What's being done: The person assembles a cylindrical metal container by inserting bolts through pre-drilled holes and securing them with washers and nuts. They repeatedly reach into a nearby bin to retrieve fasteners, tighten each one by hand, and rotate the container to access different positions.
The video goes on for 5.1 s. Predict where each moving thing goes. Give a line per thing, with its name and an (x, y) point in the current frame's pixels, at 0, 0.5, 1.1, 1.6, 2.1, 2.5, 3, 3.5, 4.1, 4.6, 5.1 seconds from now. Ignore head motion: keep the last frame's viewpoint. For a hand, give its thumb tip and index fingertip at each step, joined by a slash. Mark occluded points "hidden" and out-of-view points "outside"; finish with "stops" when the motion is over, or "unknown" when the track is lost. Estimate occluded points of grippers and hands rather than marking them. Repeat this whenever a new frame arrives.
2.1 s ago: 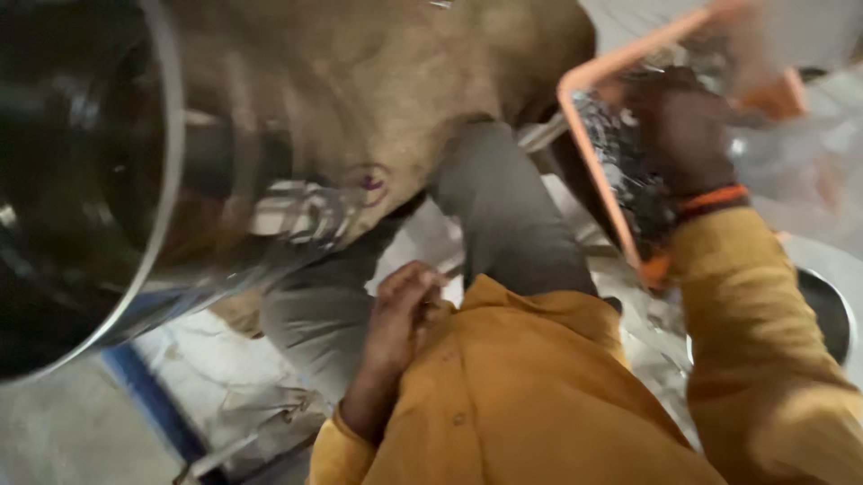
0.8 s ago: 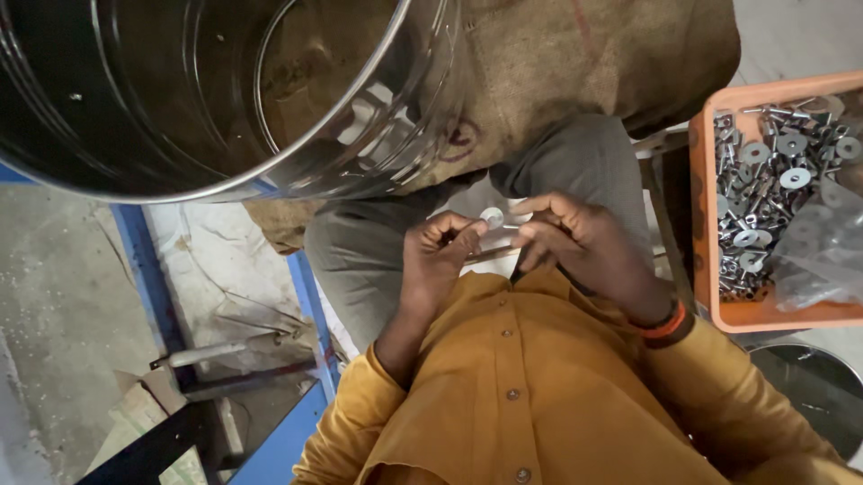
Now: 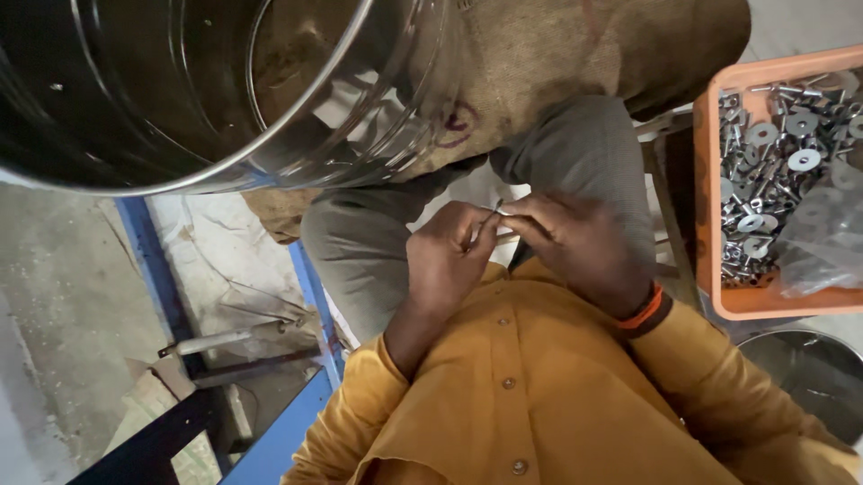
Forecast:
large steel cylindrical container: (236, 84) (236, 84) (236, 84) (236, 84) (236, 84) (236, 84) (236, 84) (236, 84) outside outside outside
steel eye bolt: (499, 207) (468, 83) (424, 12) (426, 12) (414, 21) (416, 30) (414, 30) (411, 33) (410, 24) (418, 24) (417, 15)
left hand: (494, 218)/(488, 216) (436, 261)/(449, 251) (427, 265)/(437, 252) (292, 94)/(287, 46) (385, 29)/(408, 6) (389, 46)/(402, 17) (387, 17)/outside (391, 41)/(396, 23) (398, 21)/(401, 11) (398, 32)/(410, 2) (387, 23)/outside
right hand: (509, 226)/(511, 208) (499, 88)/(499, 77) (440, 26)/(446, 7) (439, 24)/(447, 9) (429, 30)/(428, 12) (435, 32)/(432, 21) (431, 50)/(419, 16) (426, 46)/(451, 41) (419, 25)/(439, 53) (422, 22)/(443, 53) (419, 13)/(439, 44)

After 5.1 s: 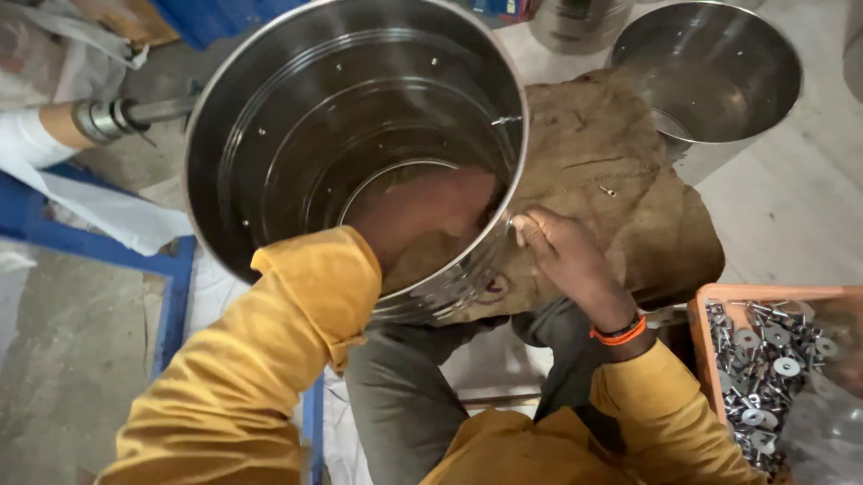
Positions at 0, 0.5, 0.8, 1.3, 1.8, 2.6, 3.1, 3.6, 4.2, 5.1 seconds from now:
large steel cylindrical container: (357, 159) (360, 166) (362, 167) (360, 170) (348, 163) (361, 168) (361, 173) (360, 178) (368, 193) (370, 197)
left hand: (492, 222)/(501, 202) (496, 198)/(500, 188) (501, 200)/(510, 192) (502, 193)/(506, 181) (496, 216)/(503, 201) (496, 212)/(508, 191) (494, 213)/(503, 190) (494, 209)/(506, 192) (494, 206)/(505, 188) (490, 202)/(509, 190)
right hand: (516, 222)/(521, 238) (514, 222)/(523, 239) (516, 224)/(523, 238) (515, 223)/(524, 240) (516, 215)/(517, 243) (520, 214)/(522, 238) (518, 215)/(521, 234) (519, 207)/(519, 222) (523, 208)/(518, 227) (513, 225)/(528, 216)

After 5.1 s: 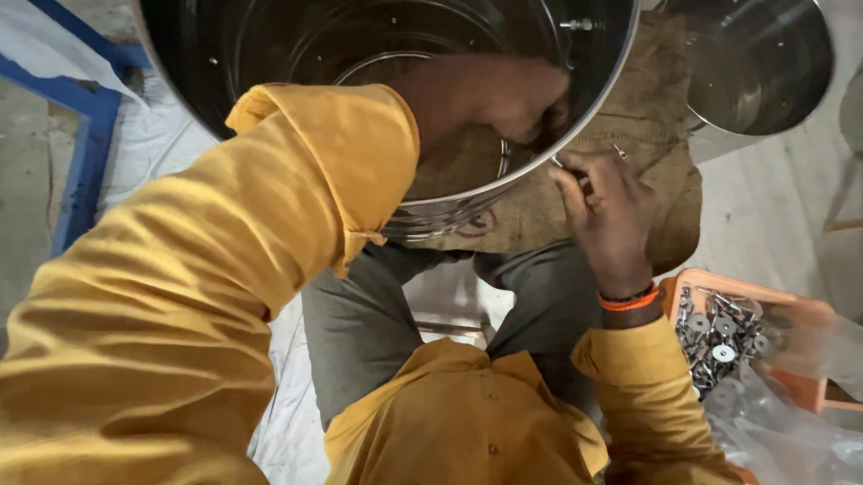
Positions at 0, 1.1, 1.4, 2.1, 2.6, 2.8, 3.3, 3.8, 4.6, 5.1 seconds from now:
large steel cylindrical container: (388, 97) (387, 99) (388, 82) (367, 110) (395, 109) (402, 101) (409, 99) (414, 104) (486, 156) (486, 156)
steel eye bolt: (557, 162) (550, 159) (544, 157) (586, 113) (586, 113) (586, 113) (581, 95) hidden hidden hidden
left hand: (528, 141)/(551, 135) (529, 138)/(540, 125) (535, 122)/(547, 102) (391, 221)/(330, 197) (448, 208)/(403, 215) (438, 212)/(385, 222) (423, 216)/(381, 221) (439, 223)/(370, 235) (409, 274)/(403, 245) (475, 294)/(487, 280)
right hand: (553, 173)/(573, 167) (552, 155)/(562, 181) (558, 156)/(550, 171) (580, 285)/(570, 280) (634, 170)/(612, 176) (622, 110)/(602, 138) (592, 90)/(593, 129) (718, 220)/(697, 227) (730, 340)/(731, 335) (763, 332)/(765, 331)

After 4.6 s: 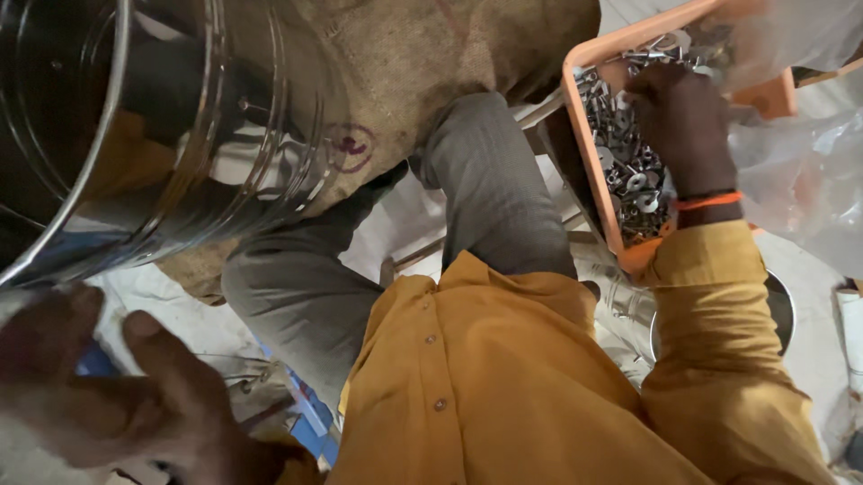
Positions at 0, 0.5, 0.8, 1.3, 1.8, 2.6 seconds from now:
steel eye bolt: hidden hidden (718, 60) (573, 152) (436, 238) (416, 242)
flat metal washer: hidden hidden hidden hidden (453, 210) (380, 217)
left hand: (140, 316)/(103, 298) (299, 257)/(294, 239) (317, 251)/(314, 232) (343, 256)/(341, 244) (429, 248)/(418, 220) (374, 225)/(388, 219)
right hand: (637, 95)/(635, 90) (659, 65)/(658, 63) (724, 46)/(723, 40) (636, 97)/(636, 92) (481, 206)/(481, 200) (446, 223)/(421, 196)

